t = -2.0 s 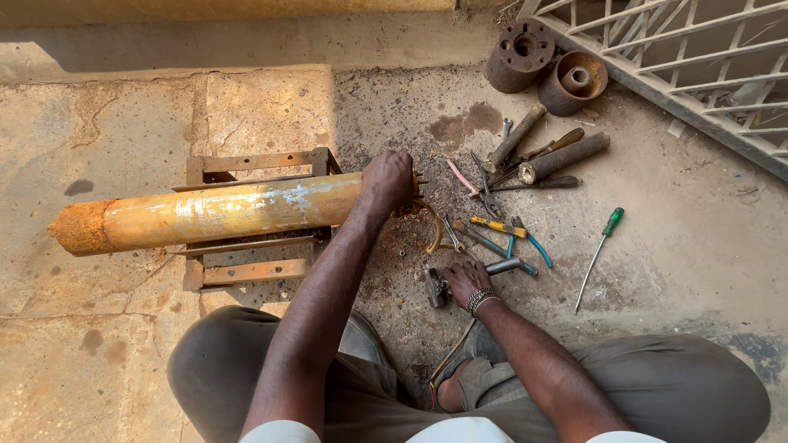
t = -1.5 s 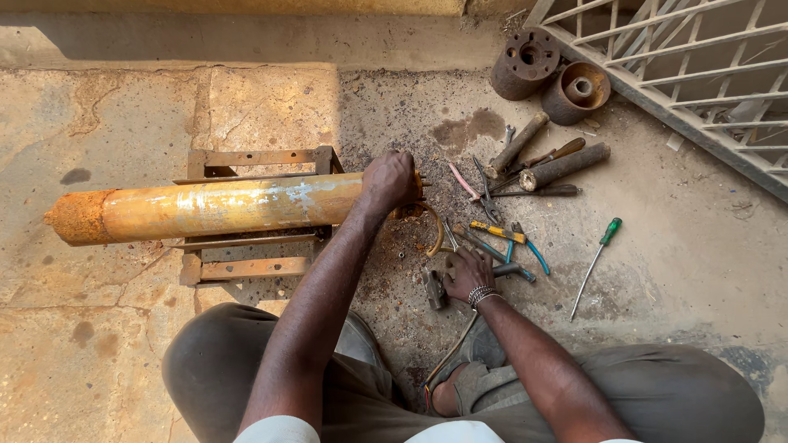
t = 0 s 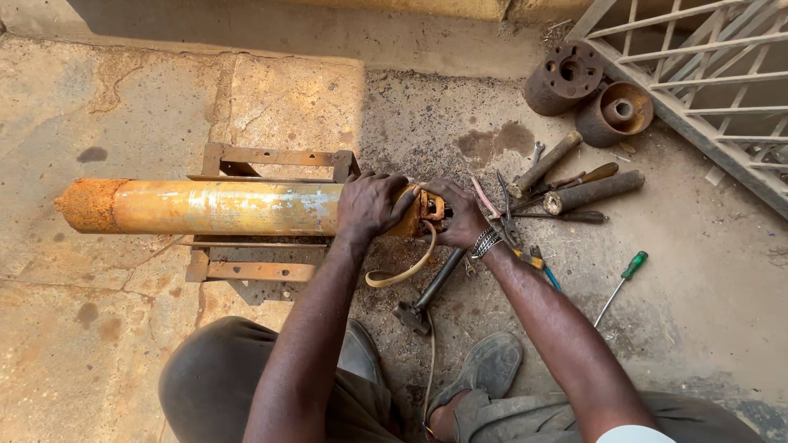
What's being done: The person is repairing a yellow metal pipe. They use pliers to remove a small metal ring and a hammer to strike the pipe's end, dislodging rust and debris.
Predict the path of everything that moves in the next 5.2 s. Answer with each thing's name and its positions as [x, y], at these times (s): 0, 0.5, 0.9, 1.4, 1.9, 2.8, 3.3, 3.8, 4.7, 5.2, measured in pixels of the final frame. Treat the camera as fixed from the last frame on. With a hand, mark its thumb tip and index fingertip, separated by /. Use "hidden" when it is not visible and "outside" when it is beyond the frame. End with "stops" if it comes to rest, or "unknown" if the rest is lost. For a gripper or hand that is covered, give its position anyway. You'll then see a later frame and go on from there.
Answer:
rusty yellow metal pipe: [241, 208] [245, 202] [246, 201] [241, 201] [241, 201] [240, 200] [241, 202] [246, 203] [255, 195] [248, 194]
left hand: [419, 191]/[403, 186] [415, 193]/[401, 182] [413, 195]/[397, 186] [415, 196]/[398, 187] [413, 195]/[395, 192] [413, 198]/[394, 194] [412, 198]/[394, 194] [402, 259]/[418, 184] stops
right hand: [417, 239]/[421, 182] [420, 243]/[421, 188] [424, 245]/[423, 188] [425, 243]/[431, 187] [427, 242]/[442, 189] [425, 244]/[442, 193] [426, 244]/[443, 195] [426, 251]/[435, 191] [426, 240]/[448, 190] [428, 245]/[442, 191]

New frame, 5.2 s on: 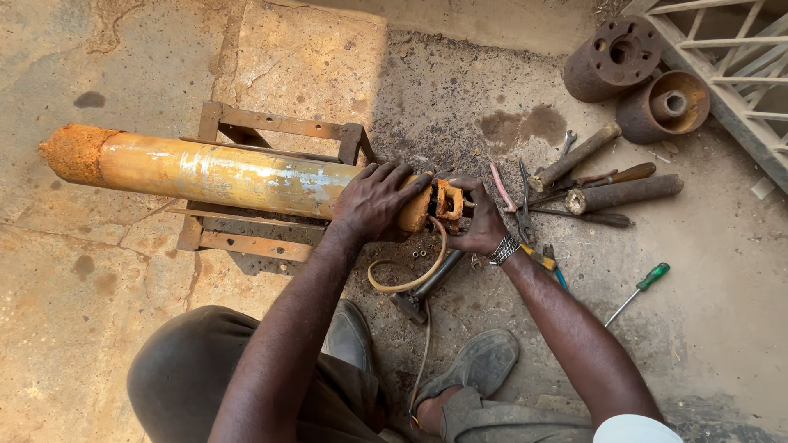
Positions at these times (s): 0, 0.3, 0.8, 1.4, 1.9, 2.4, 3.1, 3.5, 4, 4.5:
rusty yellow metal pipe: [236, 177] [235, 179] [229, 179] [231, 181] [228, 184] [230, 212] [212, 228] [226, 205] [233, 198] [236, 195]
short sledge hammer: [425, 287] [425, 287] [425, 287] [425, 287] [426, 286] [519, 284] [633, 347] outside [427, 224] [472, 246]
rusty orange ring-shaped end cap: [451, 203] [453, 204] [457, 207] [443, 219] [444, 226] stops
yellowish flat cable: [399, 288] [399, 288] [399, 288] [399, 288] [399, 288] [399, 288] [623, 151] [638, 145] stops
left hand: [404, 249]/[427, 174] [404, 249]/[427, 174] [408, 245]/[430, 173] [402, 245]/[429, 171] [403, 244]/[429, 173] [457, 254]/[428, 205] outside [440, 203]/[459, 144] [360, 207]/[346, 181] [381, 214]/[401, 190]
right hand: [431, 240]/[452, 183] [433, 237]/[454, 184] [439, 236]/[465, 189] [437, 248]/[443, 202] [437, 279]/[425, 270] [525, 289]/[523, 282] unknown

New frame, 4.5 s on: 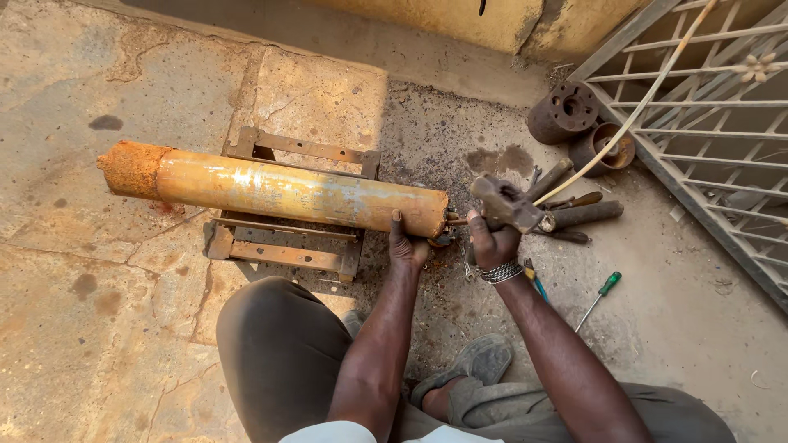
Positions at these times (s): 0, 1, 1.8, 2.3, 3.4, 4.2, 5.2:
short sledge hammer: [502, 212] [452, 214] [473, 211] [454, 208] [488, 225] [451, 218] [483, 231]
left hand: [397, 213]/[405, 199] [393, 192]/[400, 195] [392, 195]/[400, 202] [401, 197]/[405, 197] [394, 206]/[399, 198] [388, 212]/[397, 198] [395, 192]/[405, 205]
right hand: [483, 210]/[486, 197] [464, 220]/[464, 205] [457, 213]/[458, 206] [463, 235]/[460, 218] [469, 210]/[471, 195] [462, 232]/[458, 210] [466, 215]/[466, 197]

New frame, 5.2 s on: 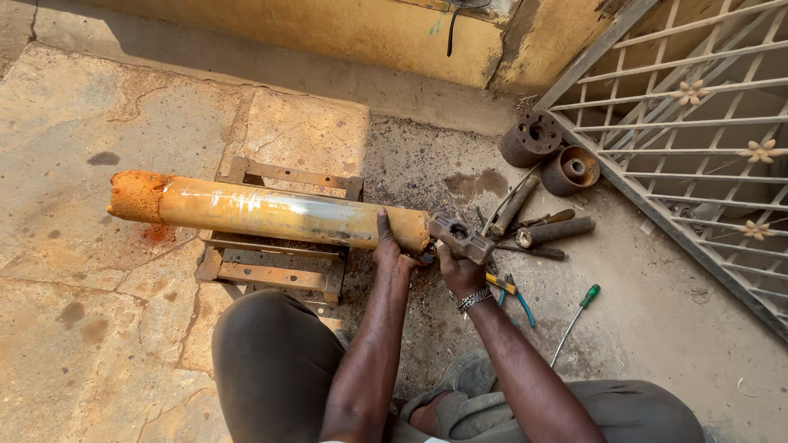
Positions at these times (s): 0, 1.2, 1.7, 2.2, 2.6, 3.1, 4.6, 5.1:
short sledge hammer: [461, 242] [453, 220] [454, 206] [455, 207] [463, 203] [471, 243] [464, 226] [458, 216]
left hand: [381, 211]/[392, 224] [380, 231]/[389, 220] stops
right hand: [448, 231]/[448, 214] [446, 227]/[455, 219] [453, 227]/[452, 210] [465, 223]/[459, 204] [466, 225]/[464, 207] [446, 247]/[450, 232] [449, 232]/[452, 216] [449, 241]/[454, 230]

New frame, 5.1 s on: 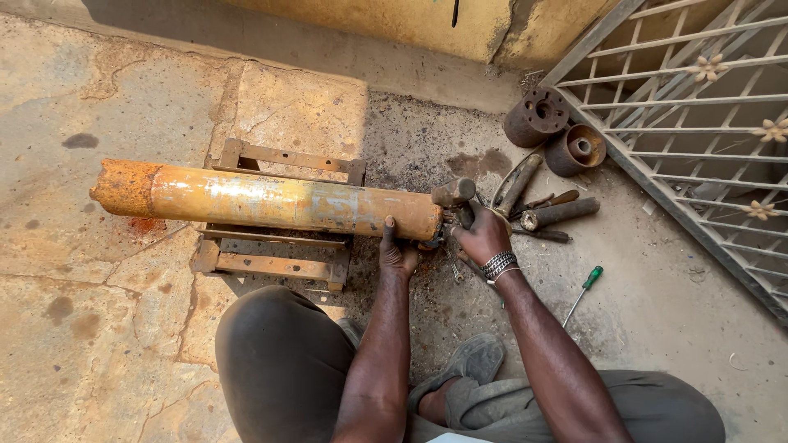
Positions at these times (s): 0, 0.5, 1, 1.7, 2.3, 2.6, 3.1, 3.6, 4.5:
rusty yellow metal pipe: [268, 202] [271, 198] [270, 198] [284, 208] [284, 208] [284, 208] [284, 194] [283, 169] [287, 199]
short sledge hammer: [463, 206] [450, 216] [444, 213] [496, 311] [504, 307] [497, 286] stops
yellowish flat cable: [507, 178] [507, 178] [507, 178] [499, 234] [494, 216] stops
left hand: [390, 222]/[397, 211] [391, 223]/[399, 213] [416, 234]/[406, 235] [456, 251]/[449, 211] [409, 280]/[405, 232] [273, 195]/[216, 212] [230, 255]/[225, 271] [227, 242]/[218, 263] [252, 204]/[241, 241]
right hand: [456, 231]/[461, 220] [458, 226]/[463, 210] [449, 238]/[455, 227] [485, 305]/[499, 287] [459, 306]/[460, 295] [439, 275]/[444, 268] [438, 204]/[440, 210] [441, 202]/[439, 203] [447, 208]/[441, 205]

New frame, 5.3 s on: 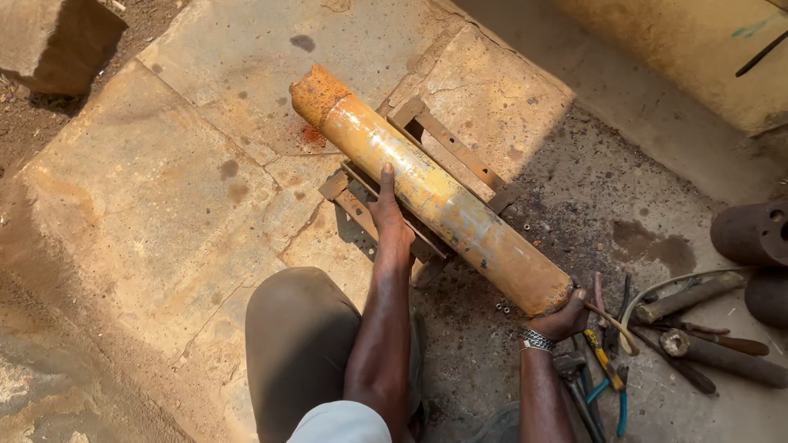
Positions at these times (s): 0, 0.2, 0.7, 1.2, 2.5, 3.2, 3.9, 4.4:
rusty yellow metal pipe: [431, 197] [422, 192] [432, 167] [438, 155] [482, 225] [482, 225] [465, 155] [464, 140]
rusty metal frame stand: [416, 191] [417, 187] [431, 165] [442, 162] [455, 160] stops
left hand: [390, 171]/[378, 192] [382, 165]/[391, 171] [404, 130]/[394, 139] [409, 123]/[380, 139] [328, 382]/[338, 373] [311, 272]/[313, 258] [397, 37]/outside outside
right hand: [582, 293]/[579, 280] [571, 298]/[556, 288] [534, 314]/[529, 302] [538, 304]/[539, 292] outside outside [495, 298]/[546, 249] [496, 295]/[547, 244]

